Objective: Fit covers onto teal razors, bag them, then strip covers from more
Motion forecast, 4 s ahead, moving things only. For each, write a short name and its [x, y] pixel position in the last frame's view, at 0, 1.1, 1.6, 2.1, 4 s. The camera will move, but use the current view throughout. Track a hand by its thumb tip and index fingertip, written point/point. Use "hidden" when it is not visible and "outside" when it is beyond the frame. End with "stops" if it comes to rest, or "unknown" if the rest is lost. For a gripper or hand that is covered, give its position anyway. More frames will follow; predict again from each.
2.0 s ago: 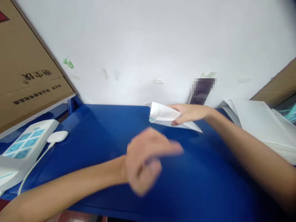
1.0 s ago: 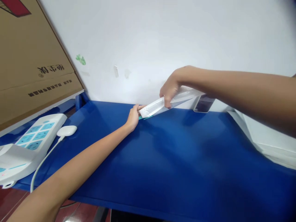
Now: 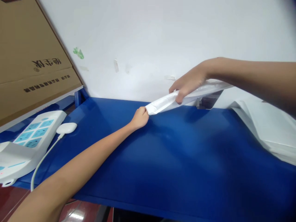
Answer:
white padded bag: [185, 96] [196, 94] [192, 100] [213, 90] [92, 126]
pile of teal razors: hidden [153, 113] [151, 116] [160, 124] [158, 118]
left hand: [150, 110]/[150, 116] [150, 106]/[148, 116] [152, 112]/[149, 119] [156, 113]/[156, 116] [155, 108]/[154, 114]
right hand: [173, 92]/[181, 95] [177, 86]/[187, 92] [178, 102]/[182, 101] [193, 92]/[193, 87] [254, 129]/[238, 122]

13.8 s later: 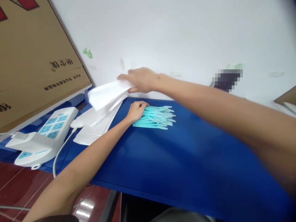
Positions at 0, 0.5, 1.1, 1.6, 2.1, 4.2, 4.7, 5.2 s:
white padded bag: [109, 94] [107, 114] stops
white padded bag: hidden [287, 126] [286, 127] [239, 132] [217, 125] [221, 80] [141, 71] [110, 115]
left hand: [145, 103]/[149, 107] [131, 94]/[138, 96] [122, 89]/[130, 93] [126, 92]/[135, 96] [144, 108]/[149, 101] [145, 103]/[148, 107] [145, 100]/[147, 108] [142, 99]/[145, 107]
right hand: [129, 94]/[120, 79] [216, 76]/[220, 77] [276, 110]/[269, 108] [253, 123]/[224, 115] [227, 134]/[223, 121] [197, 85]/[205, 87] [157, 80]/[154, 64] [135, 124]/[137, 101]

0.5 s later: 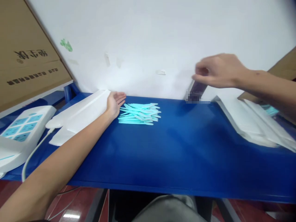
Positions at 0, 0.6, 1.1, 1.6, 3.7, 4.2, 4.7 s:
white padded bag: [240, 117] [243, 119] [211, 125] [195, 119] [194, 79] [124, 68] [93, 113]
pile of teal razors: [140, 113] [140, 113] [140, 113] [141, 114] [142, 116] [142, 116] [141, 119]
left hand: [116, 92]/[124, 94] [106, 86]/[116, 91] [111, 89]/[121, 94] [130, 106]/[135, 99] [131, 101]/[135, 105] [131, 98]/[133, 106] [128, 97]/[131, 105]
right hand: [192, 76]/[196, 77] [236, 105]/[232, 105] [221, 117]/[201, 111] [202, 127]/[200, 116] [176, 84]/[184, 86] [140, 78]/[138, 62] [120, 121]/[122, 99]

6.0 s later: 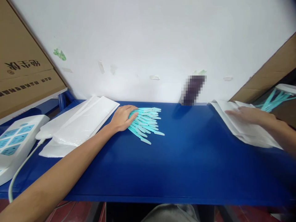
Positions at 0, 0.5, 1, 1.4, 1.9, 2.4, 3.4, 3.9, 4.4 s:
pair of white padded bags: [257, 128] [263, 125] [261, 135] [222, 136] [230, 136] [231, 159] [204, 157] [204, 148] [201, 133]
stack of white padded bags: [231, 123] [231, 123] [223, 120] stops
left hand: [138, 113]/[139, 110] [128, 103]/[133, 109] [131, 105]/[134, 110] [137, 108]/[139, 112] [212, 150]/[213, 145] [207, 121]/[217, 125] [182, 158]/[195, 144] [175, 145]/[172, 146] [164, 129]/[151, 133]

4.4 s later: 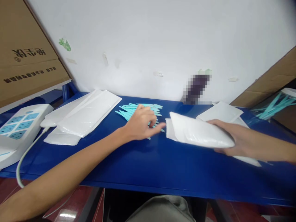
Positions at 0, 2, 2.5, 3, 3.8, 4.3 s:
pair of white padded bags: [200, 132] hidden hidden [204, 89] [146, 92] [118, 94]
pile of teal razors: [138, 112] [144, 117] [144, 117] [146, 118] [145, 118] hidden
left hand: [164, 124]/[150, 127] [127, 105]/[133, 103] [124, 106]/[132, 103] [125, 103]/[131, 100] [127, 101]/[131, 101] unknown

